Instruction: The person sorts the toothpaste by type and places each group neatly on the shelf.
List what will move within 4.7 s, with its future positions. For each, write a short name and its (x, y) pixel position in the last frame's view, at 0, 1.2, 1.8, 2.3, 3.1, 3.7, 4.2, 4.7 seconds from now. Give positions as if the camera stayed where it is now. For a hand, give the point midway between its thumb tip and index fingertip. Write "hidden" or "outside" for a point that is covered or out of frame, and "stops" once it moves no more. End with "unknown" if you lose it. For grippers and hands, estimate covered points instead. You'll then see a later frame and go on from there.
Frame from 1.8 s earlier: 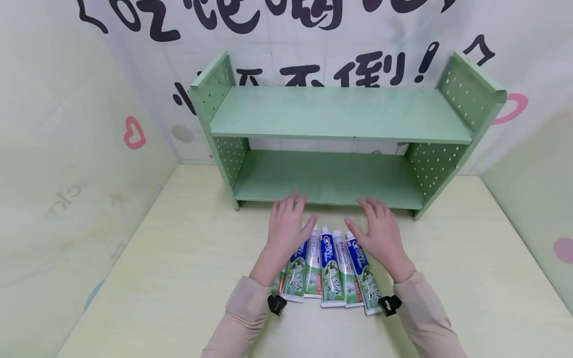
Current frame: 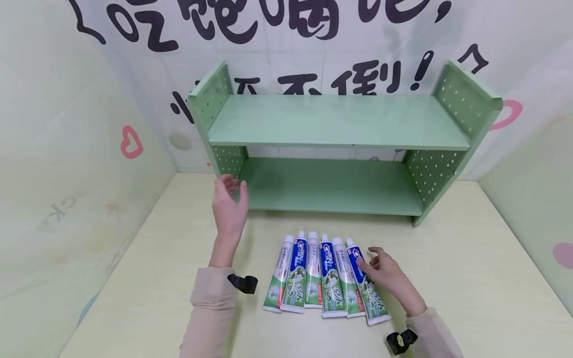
blue and green toothpaste tube: (366, 282) (366, 284) (366, 284) (366, 282) (380, 263) (393, 238) (404, 217) (414, 189)
left hand: (229, 179) (211, 168) stops
right hand: (354, 255) (349, 265) (349, 269) (352, 269) (363, 248) (376, 220) (388, 201) (396, 173)

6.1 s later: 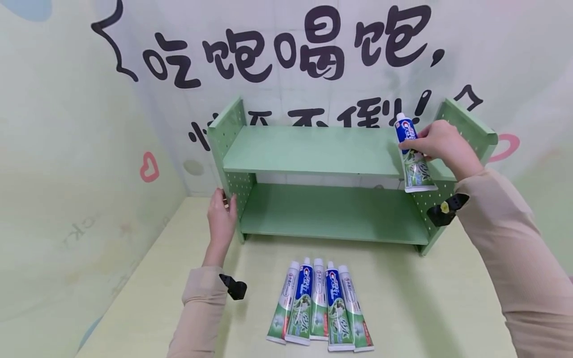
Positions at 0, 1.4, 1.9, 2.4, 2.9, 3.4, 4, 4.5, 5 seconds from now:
right hand: (395, 148) (390, 146) (393, 140) (384, 133) (378, 141) (366, 163) (354, 194) (349, 215) (343, 239)

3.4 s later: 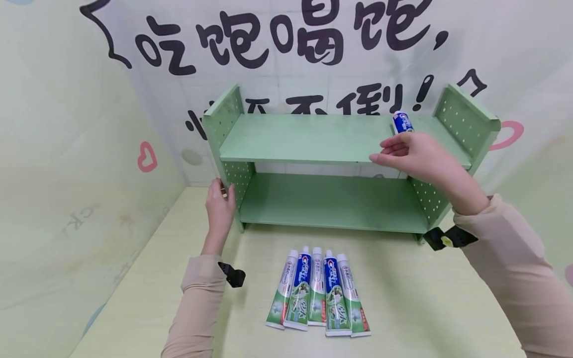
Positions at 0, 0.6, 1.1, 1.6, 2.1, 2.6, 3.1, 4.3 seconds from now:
right hand: (365, 152) (351, 184) (347, 206) (341, 229) (340, 245) (340, 261) (337, 272) (337, 277)

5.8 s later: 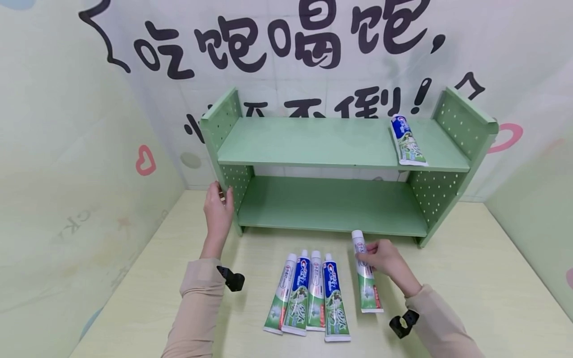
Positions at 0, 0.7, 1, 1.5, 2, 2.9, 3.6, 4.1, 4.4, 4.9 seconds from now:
white and green toothpaste tube: (366, 272) (375, 254) (378, 247) (382, 237) (384, 226) (385, 213) (382, 210) stops
right hand: (351, 255) (360, 237) (363, 231) (369, 221) (372, 211) (372, 200) (371, 198) stops

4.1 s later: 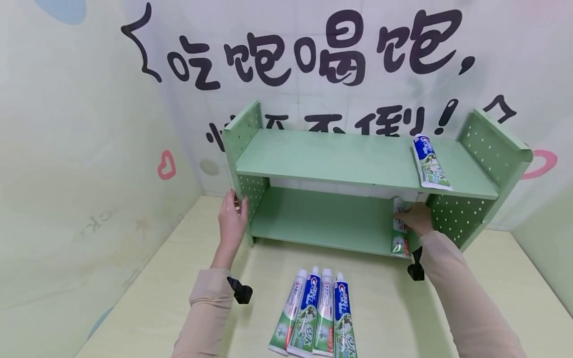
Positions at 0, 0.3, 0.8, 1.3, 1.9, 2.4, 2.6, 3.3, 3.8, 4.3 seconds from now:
right hand: (388, 216) (388, 215) (387, 213) (388, 210) (387, 213) (377, 212) (373, 216) (358, 230) (352, 242) (343, 260)

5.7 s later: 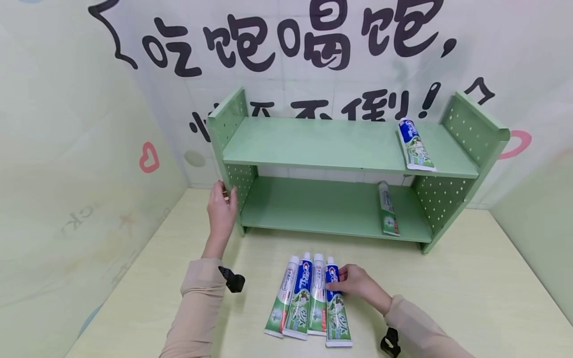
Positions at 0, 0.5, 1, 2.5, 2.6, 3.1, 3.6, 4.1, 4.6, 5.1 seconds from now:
blue and green toothpaste tube: (336, 303) (336, 303) (336, 303) (345, 260) (345, 257) (349, 247) (352, 219) (358, 191) (361, 174) (361, 153)
right hand: (322, 281) (322, 283) (322, 284) (334, 239) (334, 236) (336, 221) (340, 194) (344, 169) (349, 154) (348, 140)

